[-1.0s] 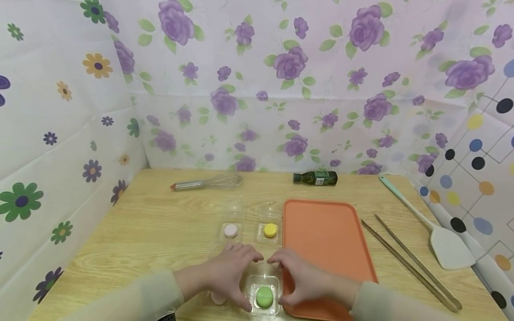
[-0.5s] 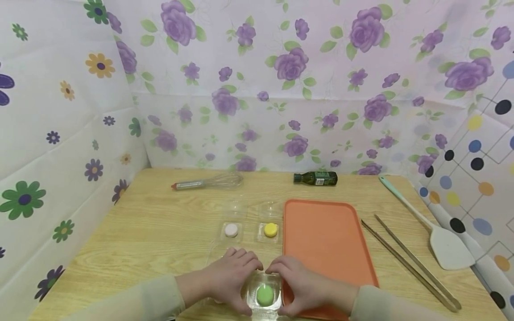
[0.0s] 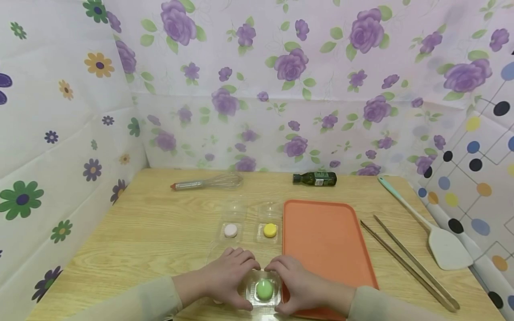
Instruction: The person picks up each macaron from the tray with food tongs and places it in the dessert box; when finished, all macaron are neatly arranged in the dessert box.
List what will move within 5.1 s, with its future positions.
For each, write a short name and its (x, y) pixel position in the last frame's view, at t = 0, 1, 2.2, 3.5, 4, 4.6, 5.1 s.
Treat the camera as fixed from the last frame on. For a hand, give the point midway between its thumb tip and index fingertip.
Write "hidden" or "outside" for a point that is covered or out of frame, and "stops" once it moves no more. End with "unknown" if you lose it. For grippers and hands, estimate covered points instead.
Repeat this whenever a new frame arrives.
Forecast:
clear plastic dome lid: (269, 211) (269, 211) (269, 211) (271, 205) (271, 199) stops
left hand: (253, 284) (255, 269) (253, 204) (259, 198) (261, 197) stops
right hand: (268, 286) (268, 268) (282, 206) (277, 199) (277, 197) (278, 187) (276, 190)

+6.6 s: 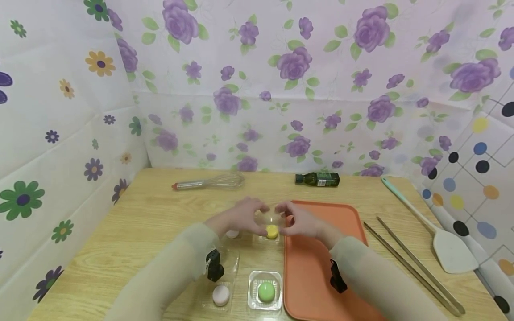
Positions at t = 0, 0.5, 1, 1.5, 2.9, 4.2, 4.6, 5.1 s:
clear plastic dome lid: (273, 221) (272, 227) (271, 230) stops
clear plastic dome lid: hidden hidden hidden hidden (236, 210) (241, 196) stops
left hand: (265, 219) (264, 226) (262, 228) (259, 221) (228, 206) (232, 195) stops
right hand: (274, 218) (274, 226) (273, 229) (271, 222) (245, 207) (249, 195) (251, 189) (247, 187)

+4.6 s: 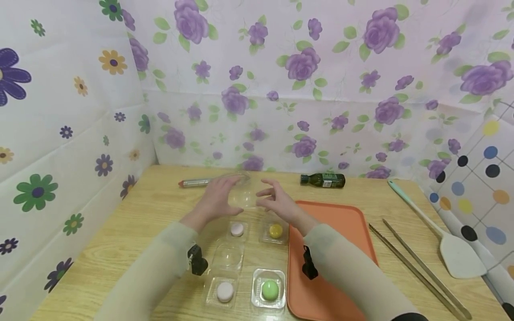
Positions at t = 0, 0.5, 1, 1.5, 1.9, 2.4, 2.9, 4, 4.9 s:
clear plastic dome lid: (247, 193) (248, 196) (248, 200) (246, 202) (244, 207) (240, 217) (237, 225) stops
left hand: (240, 193) (240, 194) (240, 197) (240, 197) (239, 204) (235, 211) (229, 220) (230, 219) (220, 231)
right hand: (257, 188) (253, 186) (251, 190) (248, 199) (248, 206) (244, 215) (240, 223) (243, 222) (238, 234)

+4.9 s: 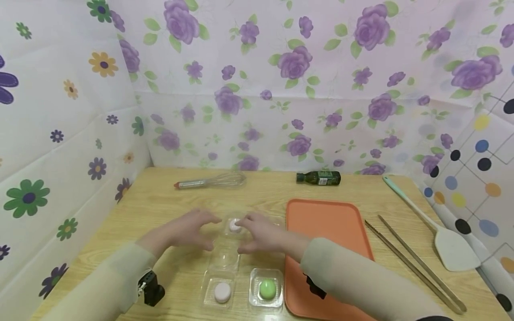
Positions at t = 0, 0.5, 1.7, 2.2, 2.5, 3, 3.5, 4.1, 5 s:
clear plastic dome lid: (224, 256) (223, 255) (227, 247) (227, 241) (227, 237) (227, 231) (227, 231) (225, 242) (221, 263)
left hand: (216, 232) (210, 249) (215, 237) (218, 234) (219, 231) (219, 226) (220, 225) (222, 237) (215, 258)
right hand: (234, 235) (233, 249) (234, 239) (235, 233) (235, 225) (235, 219) (235, 219) (233, 226) (225, 261)

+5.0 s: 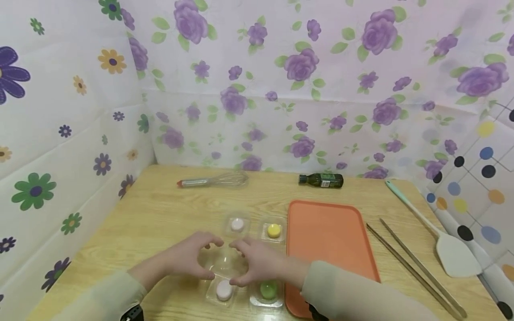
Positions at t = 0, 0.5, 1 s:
clear plastic dome lid: (224, 262) (219, 280) (220, 284)
left hand: (217, 256) (211, 275) (210, 280)
right hand: (228, 260) (223, 277) (224, 285)

